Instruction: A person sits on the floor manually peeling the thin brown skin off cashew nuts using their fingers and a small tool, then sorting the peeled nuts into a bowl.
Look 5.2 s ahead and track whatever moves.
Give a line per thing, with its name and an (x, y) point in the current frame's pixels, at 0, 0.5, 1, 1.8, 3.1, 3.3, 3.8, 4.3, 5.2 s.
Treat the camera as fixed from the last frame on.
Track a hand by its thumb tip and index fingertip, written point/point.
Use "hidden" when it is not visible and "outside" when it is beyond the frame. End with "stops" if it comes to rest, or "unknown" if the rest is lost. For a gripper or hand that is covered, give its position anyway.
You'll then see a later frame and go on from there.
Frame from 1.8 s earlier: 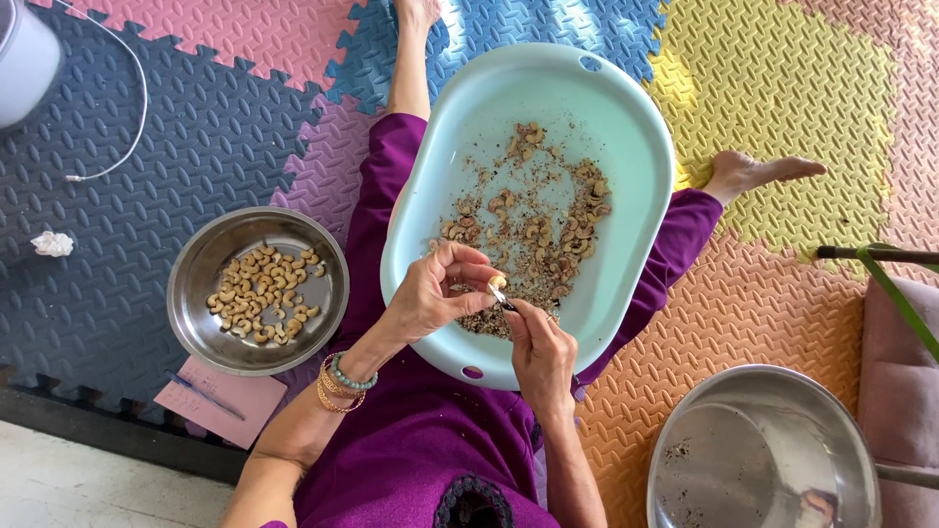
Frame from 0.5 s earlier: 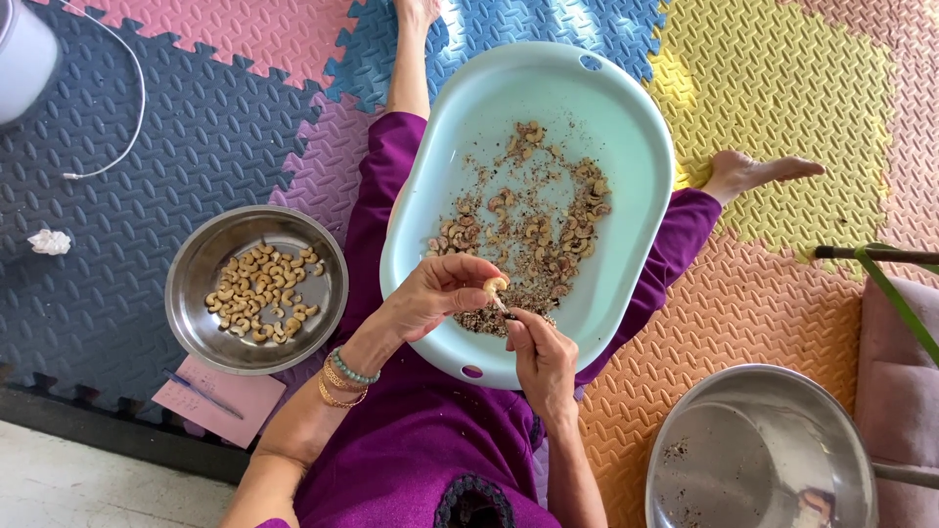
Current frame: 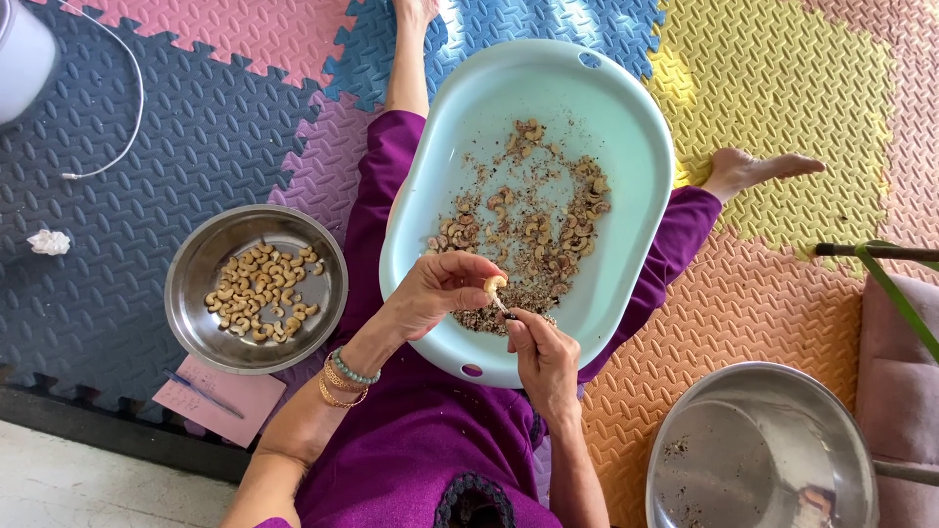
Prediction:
small black-handled knife: (511, 315) (512, 307) (540, 308) (542, 307) (540, 319) (539, 322) (524, 312) (536, 302) (529, 308)
cashew nut: (494, 283) (499, 282) (499, 286) (517, 288) (519, 298) (518, 299) (508, 295) stops
left hand: (488, 300)/(492, 270) (493, 302)/(495, 272) (489, 283)/(497, 272) (507, 297)/(517, 278) (513, 313)/(517, 283) (514, 315)/(519, 285) (499, 301)/(508, 278) (509, 292)/(515, 271) (504, 294)/(507, 274)
right hand: (516, 321)/(506, 316) (518, 315)/(512, 306) (525, 309)/(522, 294) (515, 302)/(517, 294) (514, 310)/(524, 290) (518, 311)/(528, 295) (523, 316)/(519, 288) (529, 309)/(524, 290) (533, 316)/(524, 300)

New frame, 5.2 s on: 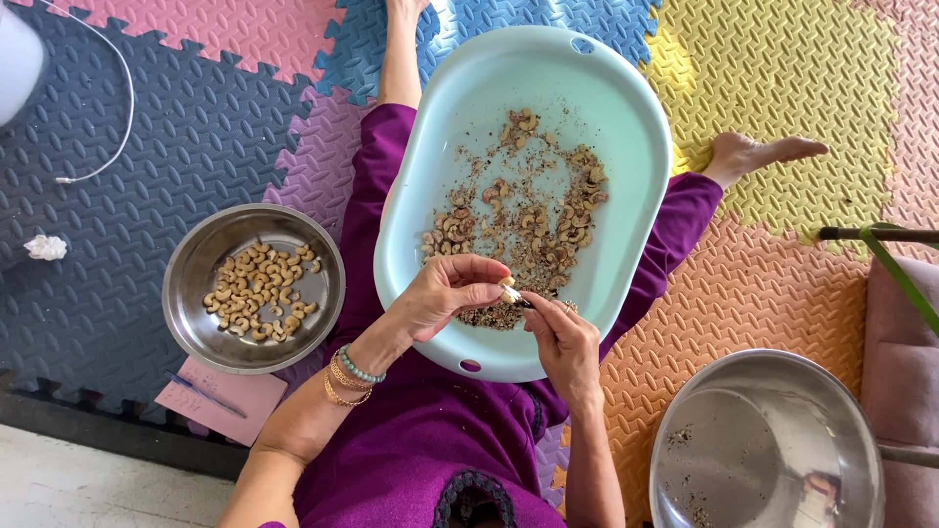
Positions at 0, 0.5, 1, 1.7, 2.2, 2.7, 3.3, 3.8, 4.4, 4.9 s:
small black-handled knife: (527, 304) (548, 298) (527, 303) (524, 303) (551, 305) (540, 324) (529, 314) (519, 319) stops
left hand: (500, 290)/(504, 270) (498, 290)/(501, 267) (504, 287)/(502, 265) (503, 291)/(502, 272) (505, 298)/(507, 280) (512, 308)/(514, 277) (500, 302)/(513, 274) (501, 308)/(513, 282) stops
right hand: (531, 312)/(521, 296) (537, 303)/(538, 285) (525, 316)/(529, 286) (522, 314)/(523, 286) (524, 300)/(527, 282) (512, 306)/(521, 300) (533, 325)/(521, 310) (524, 329)/(513, 318) (521, 324)/(514, 312) (521, 322)/(514, 307)

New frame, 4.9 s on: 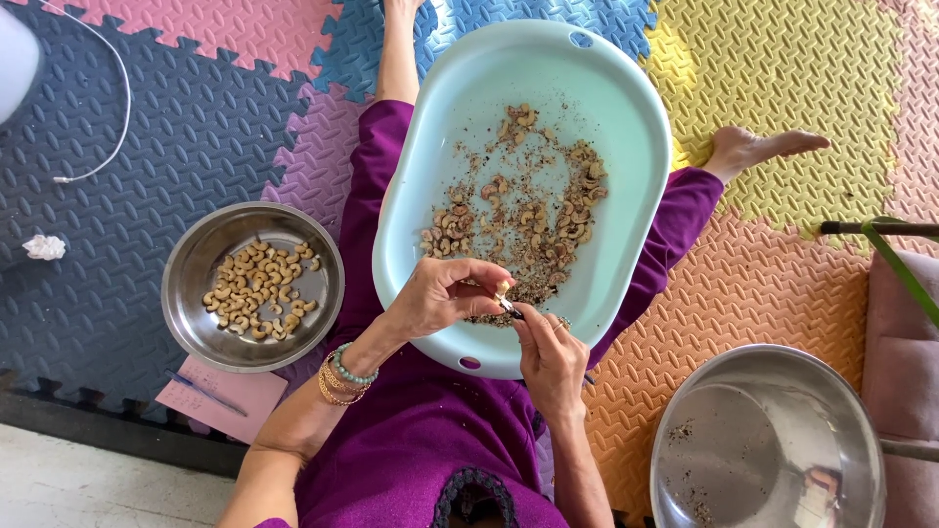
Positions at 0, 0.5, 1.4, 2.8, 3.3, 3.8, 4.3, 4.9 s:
small black-handled knife: (516, 312) (518, 315) (519, 314) (517, 311) (518, 307) (517, 309) (517, 305) (541, 335)
cashew nut: (502, 287) (505, 290) (502, 286) (502, 287) (502, 288) (503, 280) (504, 282) (381, 287)
left hand: (501, 313)/(508, 276) (503, 313)/(507, 283) (497, 306)/(501, 272) (499, 308)/(502, 274) (493, 293)/(501, 275) (495, 288)/(504, 263) (494, 285)/(503, 268) (388, 304)/(387, 278)

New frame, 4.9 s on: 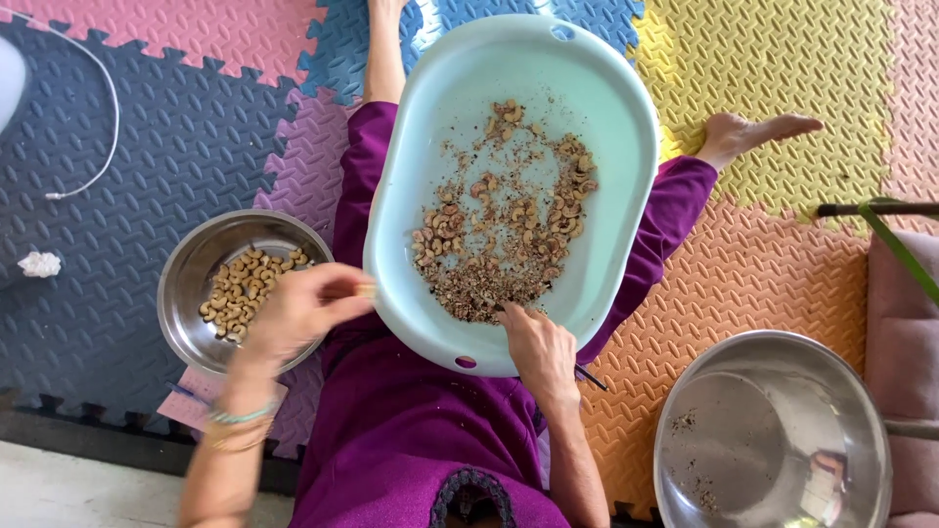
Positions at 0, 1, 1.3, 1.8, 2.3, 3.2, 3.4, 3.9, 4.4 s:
small black-handled knife: (531, 330) (528, 295) (536, 284) (541, 289) (539, 289) (518, 296) (515, 295) stops
cashew nut: hidden hidden (514, 272) (508, 280) (504, 283) (498, 274) stops
left hand: (373, 307)/(371, 281) (486, 217)/(486, 215) (504, 270)/(515, 265) (502, 287)/(511, 265) (496, 288)/(505, 272) (493, 283)/(502, 266) (492, 284)/(499, 266) (487, 288)/(494, 271) (488, 288)/(493, 270)
right hand: (503, 312)/(507, 313) (528, 303)/(528, 293) (515, 283)/(521, 270) (517, 280)/(520, 275) (512, 284)/(518, 281) (520, 304)/(510, 292) (519, 300)/(512, 287) stops

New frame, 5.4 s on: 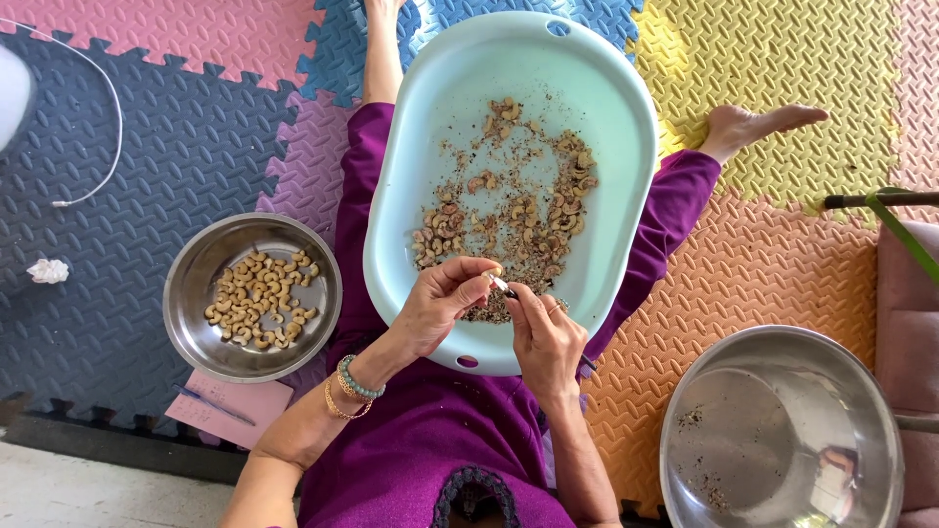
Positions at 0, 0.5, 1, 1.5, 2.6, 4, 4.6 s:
small black-handled knife: (512, 295) (518, 296) (518, 295) (536, 300) (585, 296) (598, 301) (599, 302)
left hand: (486, 281)/(495, 266) (483, 274)/(496, 265) (483, 274)/(496, 265) (492, 283)/(501, 287) (364, 239)/(367, 225) (529, 205)/(543, 205) (554, 213)/(545, 220)
right hand: (513, 299)/(511, 284) (522, 298)/(508, 288) (524, 299)/(507, 300) (505, 290)/(509, 285) (569, 290)/(558, 280) (580, 294)/(569, 287) (580, 297)/(569, 290)

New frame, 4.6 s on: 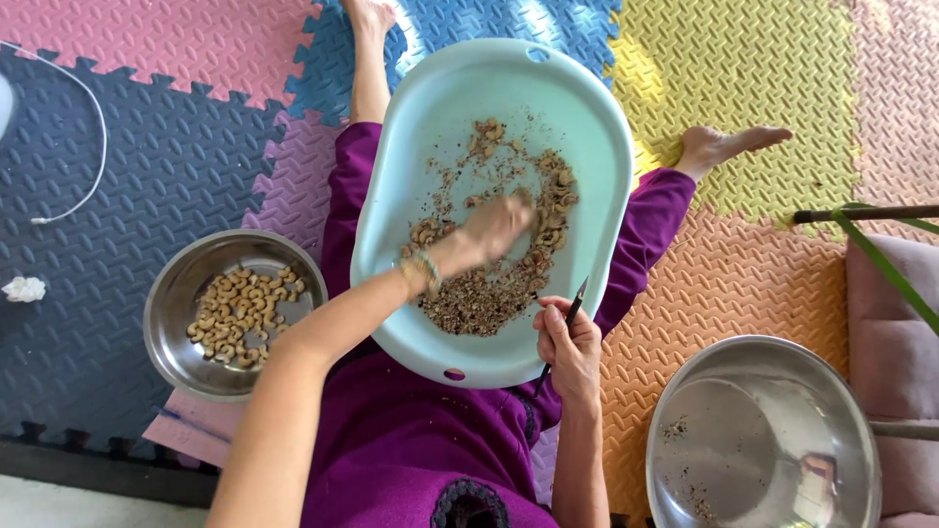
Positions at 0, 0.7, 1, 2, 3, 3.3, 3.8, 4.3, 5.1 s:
small black-handled knife: (572, 312) (588, 310) (583, 310) (575, 300) (538, 306) (596, 319) (649, 324) (651, 328) (545, 295)
cashew nut: hidden hidden hidden hidden (509, 305) (443, 293) (423, 297) (417, 302) (495, 288)
left hand: (529, 226)/(520, 233) (547, 207)/(552, 206) (429, 235)/(446, 230) (495, 262)/(490, 255) (499, 313)/(509, 298) (433, 304)/(435, 292) (417, 306)/(418, 293) (412, 314)/(413, 300) (483, 309)/(490, 280)
right hand: (554, 307)/(544, 301) (572, 304)/(560, 299) (567, 302)/(557, 297) (563, 287)/(553, 281) (515, 307)/(513, 308) (588, 321)/(566, 318) (637, 323)/(624, 320) (637, 326)/(626, 323) (508, 292)/(513, 276)

